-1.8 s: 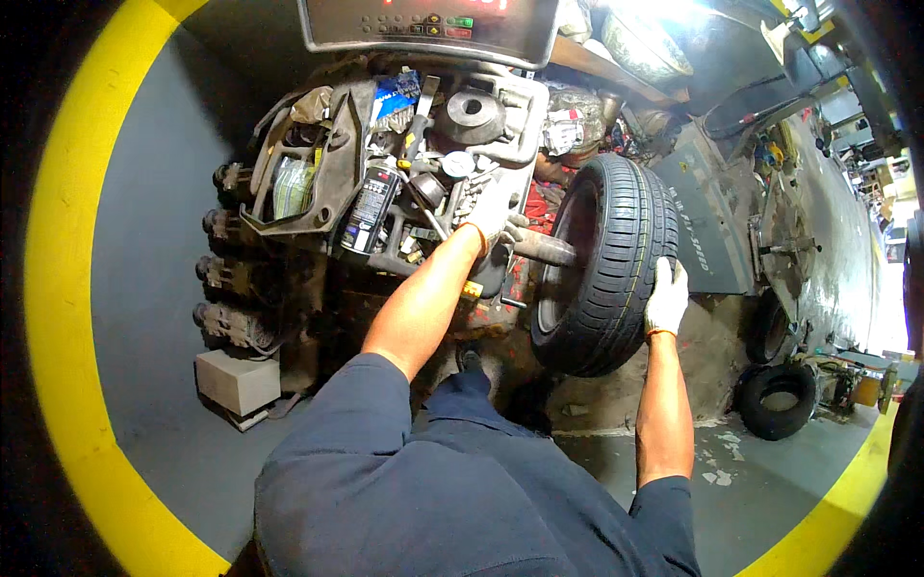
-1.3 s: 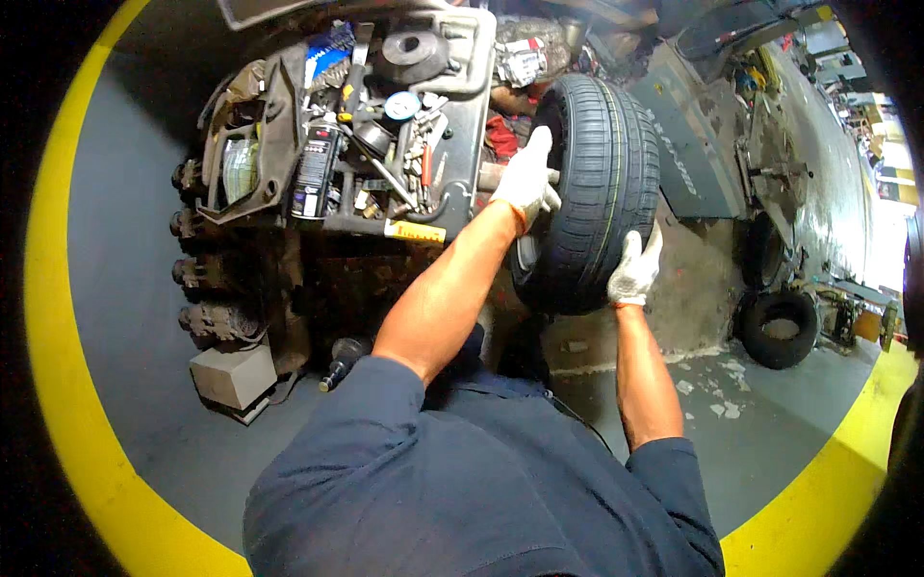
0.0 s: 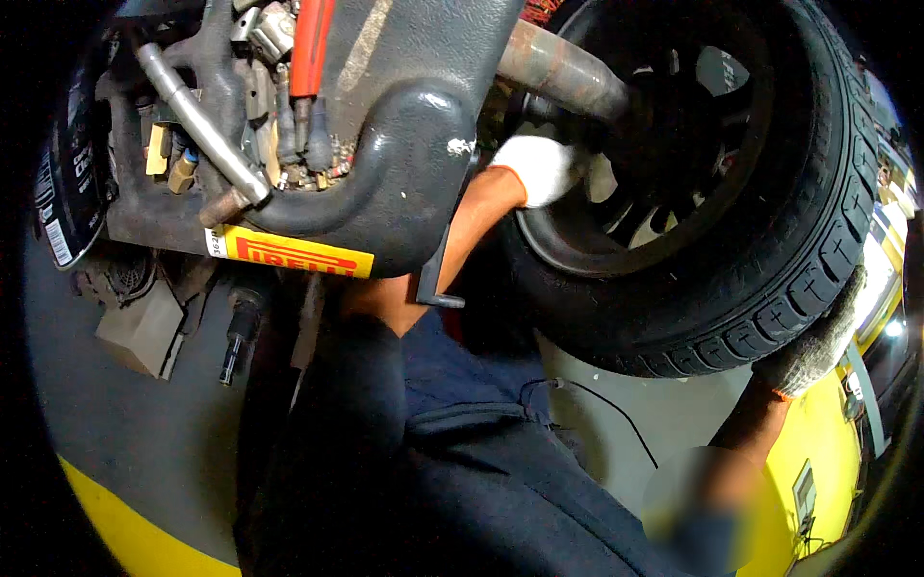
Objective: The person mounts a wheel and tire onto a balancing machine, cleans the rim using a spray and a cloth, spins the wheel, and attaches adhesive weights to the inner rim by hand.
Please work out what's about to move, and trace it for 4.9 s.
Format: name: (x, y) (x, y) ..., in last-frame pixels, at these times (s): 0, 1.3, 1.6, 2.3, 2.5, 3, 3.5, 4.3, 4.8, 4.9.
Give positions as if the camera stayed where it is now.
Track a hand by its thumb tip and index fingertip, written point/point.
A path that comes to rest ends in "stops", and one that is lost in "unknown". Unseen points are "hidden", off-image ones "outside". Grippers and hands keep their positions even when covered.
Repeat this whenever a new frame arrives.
car wheel with black tire: (690, 166) (684, 118) (704, 154) (736, 171) stops
aerosol cleaner can: (65, 180) (65, 180) hidden (544, 432) (544, 429) (519, 435) (519, 475) outside outside outside
dirty white cloth: hidden hidden hidden hidden hidden hidden hidden (269, 567) outside outside
right hand: (839, 275)/(850, 237) (809, 264)/(830, 252) unknown

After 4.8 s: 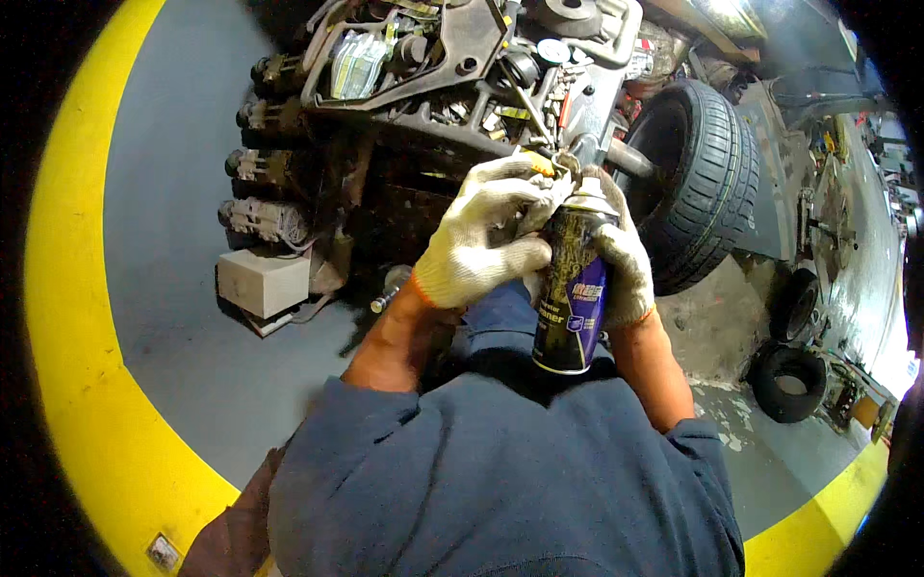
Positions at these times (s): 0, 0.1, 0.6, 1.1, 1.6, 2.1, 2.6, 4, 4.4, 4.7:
car wheel with black tire: (684, 185) (684, 185) (684, 185) (684, 185) (684, 185) (684, 185) (676, 186) (688, 174) (687, 153) (697, 141)
aerosol cleaner can: (575, 281) (579, 283) (601, 271) (559, 215) (553, 197) hidden hidden hidden hidden hidden
dirty white cloth: (549, 190) (557, 181) (518, 179) (513, 163) (467, 144) (495, 214) hidden hidden (661, 208) (636, 212)
left hand: (537, 239)/(533, 188) (534, 219)/(532, 195) (492, 201)/(486, 169) (489, 192)/(468, 134) (457, 182)/(432, 130) (494, 238)/(496, 223) (602, 228)/(597, 228) (654, 213)/(653, 213) (657, 207)/(654, 208) (659, 199)/(659, 198)
right hand: (609, 234)/(585, 169) (613, 235)/(591, 173) (622, 242)/(627, 178) (543, 222)/(567, 173) (541, 208)/(542, 160) outside (763, 206)/(776, 189) (765, 194)/(776, 181) (763, 175)/(772, 160) (769, 154)/(783, 146)

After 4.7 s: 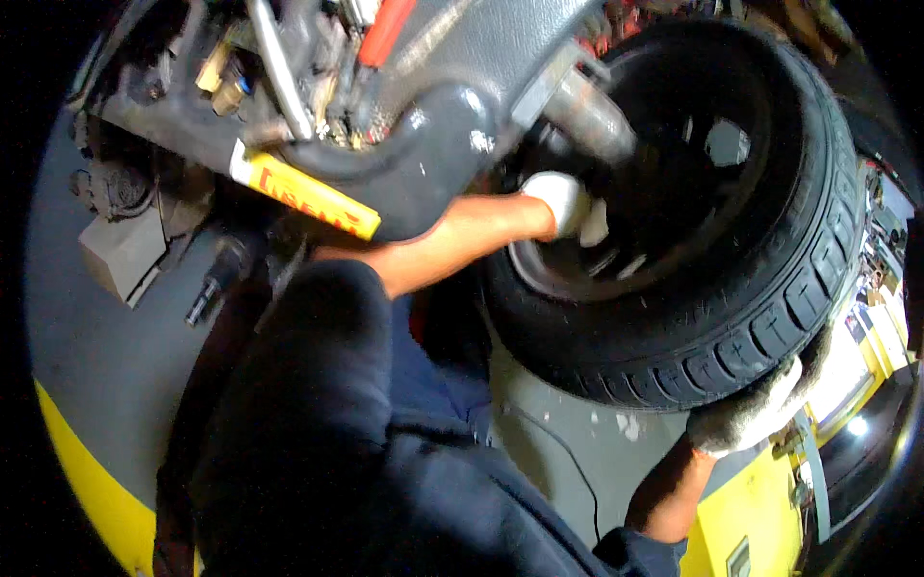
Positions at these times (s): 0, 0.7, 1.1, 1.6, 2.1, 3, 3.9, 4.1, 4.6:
car wheel with black tire: (676, 213) (604, 244) (624, 262) (640, 259) (653, 353) stops
dirty white cloth: (529, 236) (364, 280) (121, 112) (129, 113) stops
adhesive wheel weight strip: hidden hidden hidden hidden (268, 539) (277, 549) outside outside (201, 517)
left hand: (581, 206)/(584, 198) (364, 294)/(356, 284) (134, 121)/(134, 90) (286, 81)/(279, 68) (248, 513)/(232, 547) (287, 566)/(277, 566) outside outside (183, 504)/(152, 495)
right hand: (786, 364)/(819, 331) (723, 326)/(765, 308) (718, 329)/(769, 315) (705, 340)/(757, 326) (595, 519)/(642, 492) (286, 543)/(287, 506) outside/(238, 544) outside/(289, 568) (332, 562)/(323, 532)

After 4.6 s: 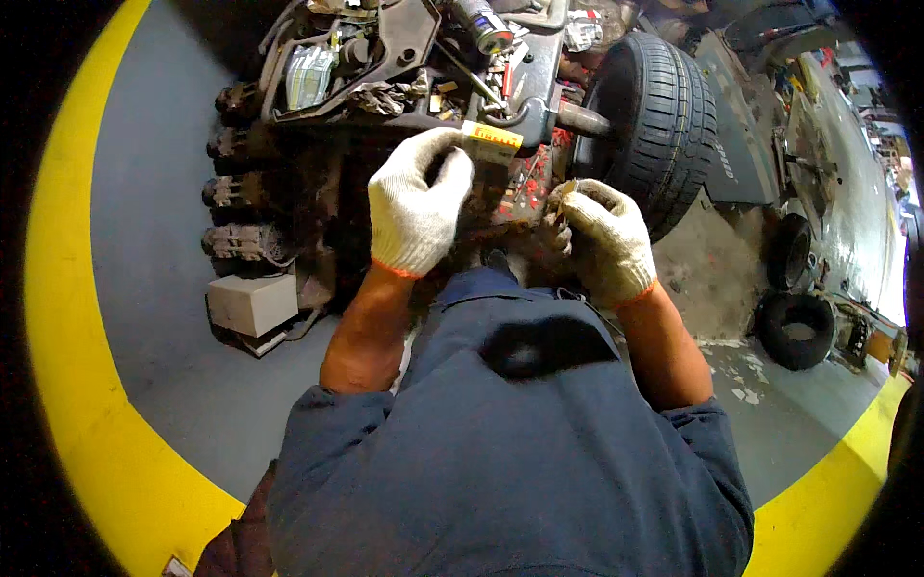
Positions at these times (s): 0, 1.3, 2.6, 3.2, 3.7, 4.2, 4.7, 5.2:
car wheel with black tire: (647, 133) (647, 133) (624, 131) (631, 145) hidden hidden hidden hidden
adhesive wheel weight strip: (488, 151) (559, 218) (606, 182) (609, 196) (620, 207) (618, 211) (618, 215) hidden
left hand: (467, 163)/(462, 134) (527, 208)/(535, 191) (599, 182)/(603, 182) (605, 193)/(612, 195) (614, 202)/(621, 204) (612, 205)/(620, 208) (611, 210)/(619, 212) (622, 204)/(611, 201)
right hand: (562, 195)/(551, 195) (566, 223)/(564, 218) (698, 182)/(729, 163) (712, 197)/(742, 183) unknown

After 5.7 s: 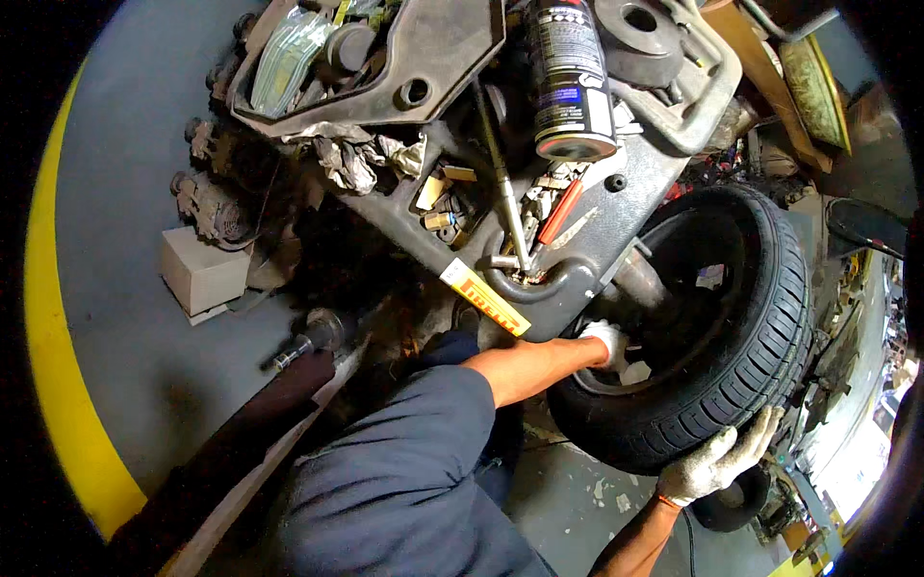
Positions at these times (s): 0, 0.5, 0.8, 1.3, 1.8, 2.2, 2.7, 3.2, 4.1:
car wheel with black tire: (681, 329) (681, 336) (684, 345) (684, 366) (684, 368) (683, 367) (686, 372) (694, 347) (698, 331)
gray forked plastic engine cover: (426, 55) (426, 55) (426, 55) (426, 55) (426, 55) (399, 22) outside (361, 62) (361, 62)
wheel weight hammer pliers: hidden hidden hidden hidden hidden hidden (379, 72) (523, 411) hidden
left hand: (622, 365)/(618, 348) (621, 364)/(614, 349) (615, 347)/(612, 338) (476, 304)/(480, 297) (356, 131)/(335, 109) (358, 134)/(338, 120) (343, 112)/(324, 113) (448, 444)/(469, 404) (619, 351)/(619, 324)
right hand: (738, 428)/(769, 407) (735, 419)/(767, 400) (727, 419)/(762, 399) (727, 415)/(764, 398) (733, 405)/(767, 388) (733, 400)/(767, 384) (729, 399)/(766, 384) (717, 417)/(756, 401) (697, 462)/(742, 447)

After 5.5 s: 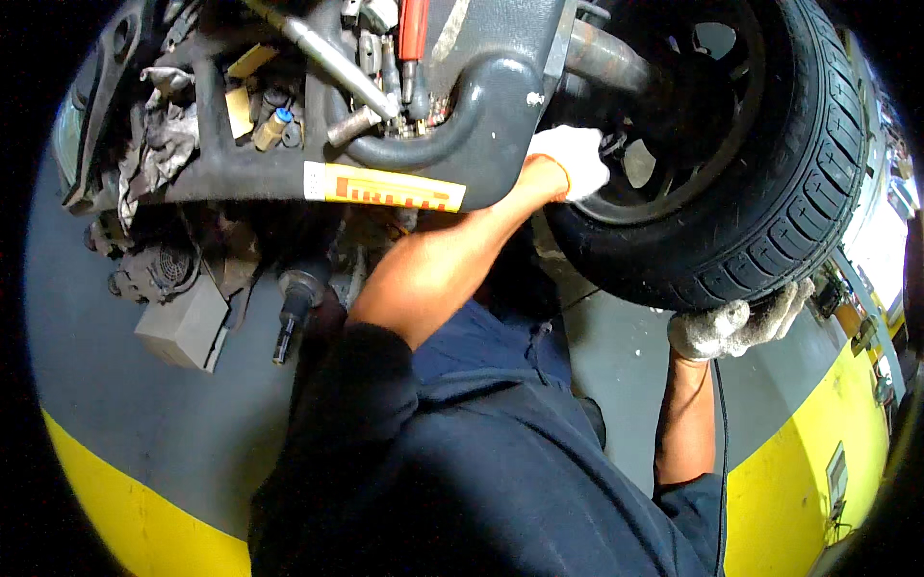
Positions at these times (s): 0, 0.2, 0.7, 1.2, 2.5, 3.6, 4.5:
car wheel with black tire: (700, 137) (700, 131) (653, 182) stops
wheel weight hammer pliers: (611, 146) (614, 145) (478, 209) (362, 311) (165, 94) (154, 130) hidden
left hand: (601, 159)/(594, 135) (600, 165)/(595, 136) (477, 276)/(453, 255) (377, 366)/(365, 351) (141, 169)/(147, 145) (349, 272)/(353, 267) (343, 288)/(345, 288)

